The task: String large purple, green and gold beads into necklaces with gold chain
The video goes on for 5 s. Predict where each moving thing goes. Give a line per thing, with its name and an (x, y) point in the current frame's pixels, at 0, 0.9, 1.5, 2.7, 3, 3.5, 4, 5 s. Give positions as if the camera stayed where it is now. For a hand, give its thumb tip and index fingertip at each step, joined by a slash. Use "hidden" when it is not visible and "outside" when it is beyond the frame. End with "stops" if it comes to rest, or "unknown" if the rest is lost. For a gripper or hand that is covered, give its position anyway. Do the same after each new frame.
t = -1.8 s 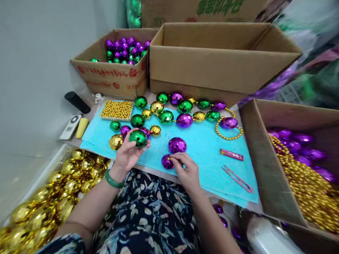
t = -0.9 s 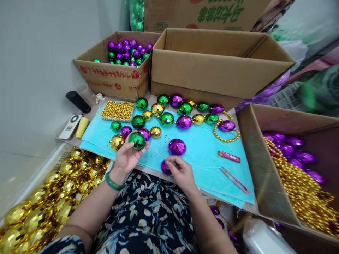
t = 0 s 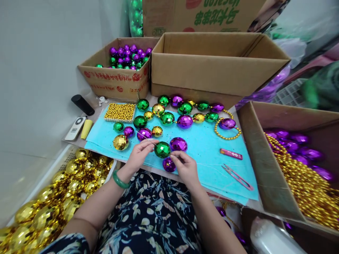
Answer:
medium green faceted bead: (162, 150) (160, 153) (159, 155) (169, 150) stops
medium gold faceted bead: (157, 131) (157, 131) (157, 131) (157, 131) (157, 131) (157, 131) (157, 131) (152, 112)
long threaded beading needle: (153, 143) (133, 148) (128, 177) (156, 142) (163, 141) (158, 135) (157, 133) (174, 135)
small gold spacer bead: hidden hidden hidden hidden hidden (138, 108) (141, 112) (182, 147)
right hand: (171, 155)/(169, 157) (142, 153)/(137, 152) (137, 175)/(132, 178) (168, 158)/(166, 159) (173, 154)/(171, 156) (167, 146)/(165, 147) (168, 145)/(166, 148) (185, 149)/(183, 152)

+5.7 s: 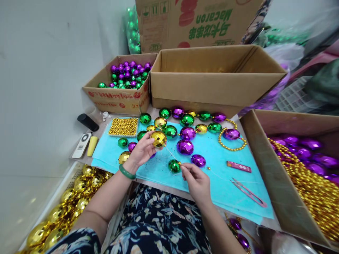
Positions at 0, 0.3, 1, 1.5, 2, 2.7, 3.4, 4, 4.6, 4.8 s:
medium gold faceted bead: (158, 140) (156, 142) (164, 151) (168, 154) (166, 153) (159, 154) (158, 152) (166, 167) (165, 161) (165, 161)
long threaded beading needle: (171, 153) (170, 155) (165, 151) (163, 146) (161, 146) (155, 148) (155, 148) (162, 154) (159, 147) (167, 140)
small gold spacer bead: (180, 164) (178, 163) (174, 162) (174, 162) (173, 162) (168, 163) (167, 162) hidden hidden hidden
small gold spacer bead: hidden hidden hidden hidden (136, 125) (141, 134) (144, 132) hidden hidden hidden
left hand: (154, 138)/(155, 132) (152, 143)/(155, 134) (165, 156)/(165, 143) (137, 130)/(138, 130) (136, 128)/(136, 127) (140, 130)/(139, 128) (147, 137)/(144, 129) (156, 148)/(163, 152) (144, 142)/(150, 139) (154, 151)/(151, 143)
right hand: (182, 167)/(180, 168) (179, 166)/(178, 167) (174, 163)/(175, 164) (173, 162)/(174, 163) (173, 164)/(173, 164) (169, 165)/(169, 166) (169, 164)/(168, 165) (172, 167)/(170, 161) (165, 161)/(164, 161) (169, 160)/(169, 158)

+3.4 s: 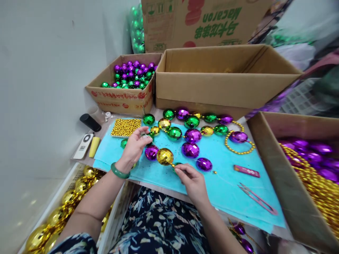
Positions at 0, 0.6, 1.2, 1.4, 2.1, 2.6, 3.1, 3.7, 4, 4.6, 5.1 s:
medium gold faceted bead: (165, 157) (169, 173) (179, 160) stops
large purple faceted bead: (151, 152) (151, 152) (151, 152) (154, 152) (137, 137) (136, 137) (137, 138) (150, 150) (150, 152) (158, 157) (156, 160)
medium purple faceted bead: (204, 164) (204, 164) (204, 164) (204, 164) (204, 164) (204, 164) (204, 164) (204, 164) (204, 164) (204, 164) (199, 174)
long threaded beading needle: (160, 151) (167, 157) (164, 150) (173, 143) (163, 152) (163, 152) (166, 153) (166, 160) (166, 162) (153, 153) (146, 142)
left hand: (153, 140)/(149, 131) (162, 152)/(169, 156) (149, 144)/(155, 141) (159, 154)/(155, 145) (131, 133)/(139, 132) (129, 133)/(137, 133) (130, 134)/(134, 134) (146, 149)/(149, 138) (145, 151)/(149, 138) (152, 147)/(156, 146) (141, 136)/(147, 134)
right hand: (175, 168)/(174, 170) (178, 172)/(176, 165) (171, 165)/(170, 165) (175, 164)/(175, 162) (180, 165)/(177, 165) (180, 165)/(178, 165) (182, 166)/(179, 166) (177, 167)/(175, 168) (176, 168)/(175, 169) (167, 163)/(169, 161) (156, 151)/(152, 151)

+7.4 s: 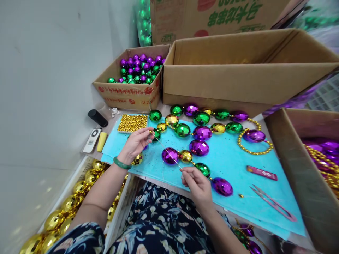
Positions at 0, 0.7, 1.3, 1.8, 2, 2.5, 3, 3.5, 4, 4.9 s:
large green faceted bead: (155, 135) (155, 134) (151, 131) (148, 132) (154, 141) (161, 150) (163, 154) (167, 158) (167, 158) (160, 151)
long threaded beading needle: (167, 151) (171, 152) (176, 151) (174, 153) (173, 155) (176, 163) (179, 165) (180, 169) (180, 168) (176, 164)
small gold spacer bead: (153, 132) (182, 167) (188, 167) (188, 167) (186, 166) (183, 168) stops
left hand: (151, 132)/(153, 129) (160, 138)/(157, 128) (151, 140)/(152, 122) (149, 144)/(152, 124) (153, 154)/(155, 128) (160, 167)/(159, 136) (165, 174)/(163, 139) (168, 183)/(168, 142) (169, 181)/(168, 142) (160, 161)/(159, 135)
right hand: (183, 170)/(181, 172) (184, 168)/(182, 169) (191, 169)/(189, 170) (191, 170)/(189, 172) (189, 169)/(187, 170) (185, 170)/(184, 171) stops

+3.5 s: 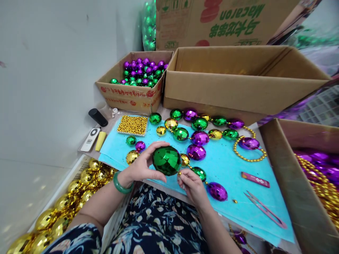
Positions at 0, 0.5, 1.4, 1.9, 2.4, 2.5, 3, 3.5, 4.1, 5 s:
large green faceted bead: (166, 160) (166, 160) (160, 153) (160, 151) (156, 147) (154, 146) (156, 151) (156, 154) (170, 158) (152, 166)
long threaded beading needle: (177, 171) (178, 171) (174, 167) (173, 166) (170, 164) (170, 165) (171, 166) (174, 167) (164, 160) (147, 148)
left hand: (166, 184)/(168, 145) (166, 182)/(168, 144) (159, 163)/(159, 137) (158, 163)/(157, 135) (153, 155)/(154, 134) (152, 152)/(154, 134) (156, 161)/(152, 135) (158, 171)/(153, 139) (165, 165)/(167, 146) (151, 148)/(155, 148)
right hand: (181, 173)/(180, 176) (181, 174)/(180, 175) (180, 173)/(179, 176) (180, 172)/(180, 175) (179, 174)/(176, 167) (178, 174)/(174, 168) (178, 171)/(177, 173) (178, 171)/(177, 172) (177, 169)/(178, 172) (155, 156)/(151, 157)

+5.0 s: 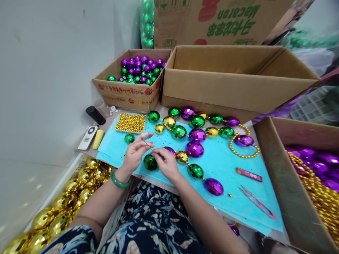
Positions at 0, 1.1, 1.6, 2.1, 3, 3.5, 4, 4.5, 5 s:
large green faceted bead: (151, 162) (147, 144) stops
large gold faceted bead: (132, 153) (132, 153) (132, 153) (132, 153) (132, 153) (134, 154) (133, 148) (135, 148) (146, 152)
long threaded beading needle: (146, 145) (285, 186) (170, 158) (168, 156) (168, 156) (168, 156) (158, 164) (159, 163) (163, 164)
small gold spacer bead: hidden hidden hidden hidden (153, 132) (175, 166) (170, 173) (171, 172) (169, 168)
left hand: (150, 145)/(154, 144) (149, 146)/(151, 128) (137, 129)/(140, 128) (144, 123)/(148, 121) (154, 134)/(155, 124) (139, 160)/(132, 145) (128, 149)/(132, 141) (132, 150)/(133, 140) (150, 165)/(142, 143)
right hand: (154, 153)/(150, 154) (273, 191)/(266, 187) (179, 174)/(178, 175) (178, 169)/(176, 171) (178, 169)/(176, 173) (176, 167)/(175, 169) (172, 174)/(172, 178) (174, 174)/(173, 178) (171, 170)/(170, 172)

